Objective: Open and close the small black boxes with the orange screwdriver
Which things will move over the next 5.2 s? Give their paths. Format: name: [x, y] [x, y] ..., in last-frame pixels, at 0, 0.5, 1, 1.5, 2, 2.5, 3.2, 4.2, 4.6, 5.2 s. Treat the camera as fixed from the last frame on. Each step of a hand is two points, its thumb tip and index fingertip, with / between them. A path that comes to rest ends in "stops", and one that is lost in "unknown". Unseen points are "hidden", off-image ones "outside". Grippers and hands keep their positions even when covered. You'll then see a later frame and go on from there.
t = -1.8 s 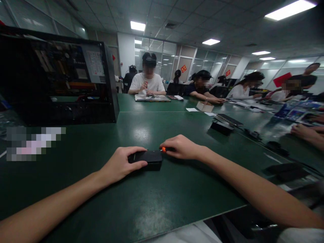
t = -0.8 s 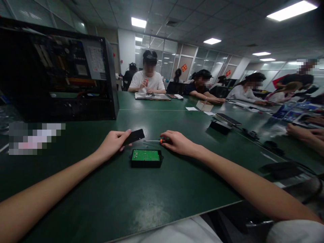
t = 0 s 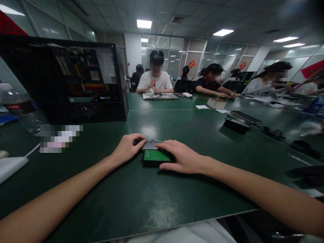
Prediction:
orange and black screwdriver: [159, 142] [159, 142] [159, 142] [159, 142] [159, 142] [170, 161] [169, 161] [169, 162] [168, 162] [151, 132]
small black box with circuit board: [157, 158] [195, 124] [263, 137] [265, 142] [265, 142] [265, 142] [265, 142] [265, 142] [234, 144] [175, 147]
black box lid: [149, 144] [152, 136] [165, 148] [154, 150] [239, 117] [266, 136] [266, 136] [264, 135] [264, 136] [266, 139]
black box lid: [237, 122] [237, 122] [237, 122] [237, 122] [237, 122] [237, 122] [237, 122] [237, 122] [237, 122] [175, 142]
left hand: [147, 141]/[147, 142] [147, 136]/[147, 135] [158, 148]/[157, 144] [161, 152]/[159, 150] [166, 164]/[170, 153] [164, 160]/[170, 158] [164, 161]/[170, 161] [162, 162]/[171, 160] [163, 162]/[167, 162] [152, 139]/[155, 134]
right hand: [161, 169]/[155, 148] [197, 129]/[193, 117] [262, 138]/[271, 137] [164, 151]/[167, 153] [233, 124]/[229, 120] [262, 134]/[263, 135] [261, 134]/[261, 135] [257, 128]/[257, 126] [239, 121]/[244, 119] [180, 148]/[181, 142]

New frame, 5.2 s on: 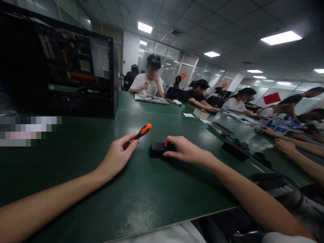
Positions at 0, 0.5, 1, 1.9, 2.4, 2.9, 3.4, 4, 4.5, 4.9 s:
orange and black screwdriver: [140, 134] [156, 144] [195, 142] [181, 140] [170, 135] [166, 136] [162, 138] [157, 152] [157, 147] [156, 148]
small black box with circuit board: [162, 151] [150, 161] [149, 165] [148, 165] [150, 165] [149, 166] stops
black box lid: [162, 145] [151, 155] [149, 157] [149, 158] stops
left hand: [140, 141]/[143, 136] [152, 162]/[155, 143] [152, 163]/[154, 154] [149, 165]/[150, 155] [151, 165]/[155, 155] [153, 165]/[156, 155] [147, 170]/[153, 148] [147, 170]/[150, 158] stops
right hand: [166, 153]/[167, 146] [159, 144]/[156, 139] [191, 124]/[191, 133] [179, 122]/[178, 125] [171, 135]/[165, 139] [166, 135]/[162, 137] [163, 137]/[154, 134] [155, 148]/[156, 150] [153, 144]/[152, 144] [150, 140]/[146, 140]

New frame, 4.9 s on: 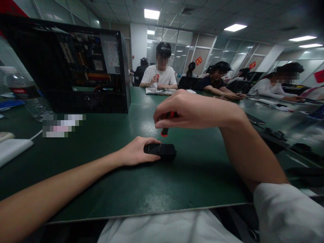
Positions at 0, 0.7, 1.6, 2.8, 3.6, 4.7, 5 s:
orange and black screwdriver: [165, 131] [189, 145] [194, 141] [185, 146] [182, 143] [178, 140] [177, 138]
left hand: [160, 158]/[163, 147] [164, 161]/[166, 146] [165, 161]/[166, 149] [169, 160]/[169, 148] [160, 155]/[160, 145] [163, 153]/[163, 143] [163, 152]/[163, 142]
right hand: [160, 127]/[157, 128] [190, 148]/[195, 143] [195, 143]/[198, 140] [183, 149]/[188, 148] [182, 147]/[182, 142] [183, 143]/[177, 140] [184, 139]/[178, 136]

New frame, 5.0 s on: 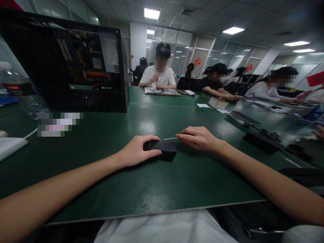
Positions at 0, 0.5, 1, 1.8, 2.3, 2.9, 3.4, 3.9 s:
orange and black screwdriver: [176, 138] [177, 139] [175, 140] [177, 140] [178, 140] [169, 143] [159, 141] [159, 141]
small black box with circuit board: [164, 155] [164, 155] [163, 155] [163, 155] [160, 152] [160, 152] [159, 152] [229, 120]
black box lid: [164, 146] [164, 147] [163, 146] [163, 147] [159, 140] [146, 125] [148, 128] [172, 155]
left hand: [162, 153]/[162, 143] [163, 154]/[162, 144] [163, 154]/[162, 144] [162, 156]/[162, 145] [160, 144]/[160, 139] [146, 124]/[145, 132] [147, 127]/[146, 127] [167, 152]/[167, 151]
right hand: [183, 140]/[177, 137] [184, 141]/[178, 138] [183, 142]/[177, 139] [175, 145]/[167, 142] [180, 143]/[173, 139] [175, 147]/[169, 142] [165, 158]/[158, 141] [229, 120]/[231, 115]

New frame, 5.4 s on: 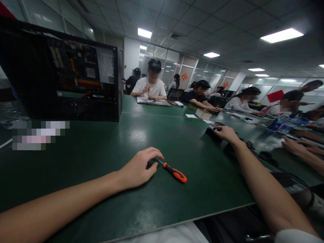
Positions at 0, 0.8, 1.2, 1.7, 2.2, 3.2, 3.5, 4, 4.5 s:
orange and black screwdriver: [169, 168] [164, 175] [165, 175] [165, 174] [165, 174] [150, 131] [157, 134] [175, 135] [173, 138]
left hand: [156, 164]/[165, 161] [157, 165]/[165, 163] [158, 166]/[166, 164] [155, 162]/[166, 165] [153, 163]/[166, 165] [148, 139]/[151, 138] [153, 148]/[156, 140] [161, 163]/[162, 150] [160, 162]/[159, 152]
right hand: [215, 130]/[214, 129] [215, 131]/[214, 130] [215, 131]/[214, 131] [216, 132]/[211, 129] [225, 129]/[220, 127] [171, 161]/[163, 148] [167, 148]/[160, 136] [173, 132]/[177, 131] [173, 135]/[173, 134]

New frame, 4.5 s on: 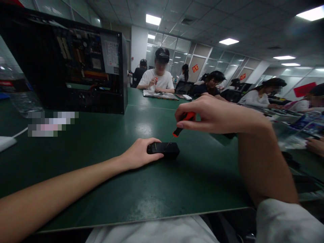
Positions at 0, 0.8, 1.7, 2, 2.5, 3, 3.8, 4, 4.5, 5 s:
orange and black screwdriver: [178, 131] [178, 132] [174, 130] [178, 127] [178, 127] [186, 126] [182, 127] [180, 127] [174, 126] [172, 122]
right hand: [178, 127]/[178, 127] [176, 126]/[178, 127] [173, 127]/[166, 121] [175, 135]/[167, 128] [174, 138]/[165, 130] [188, 126]/[181, 124] [183, 126]/[177, 123] [181, 126]/[174, 122] [168, 120]/[160, 116] [164, 111]/[160, 108]

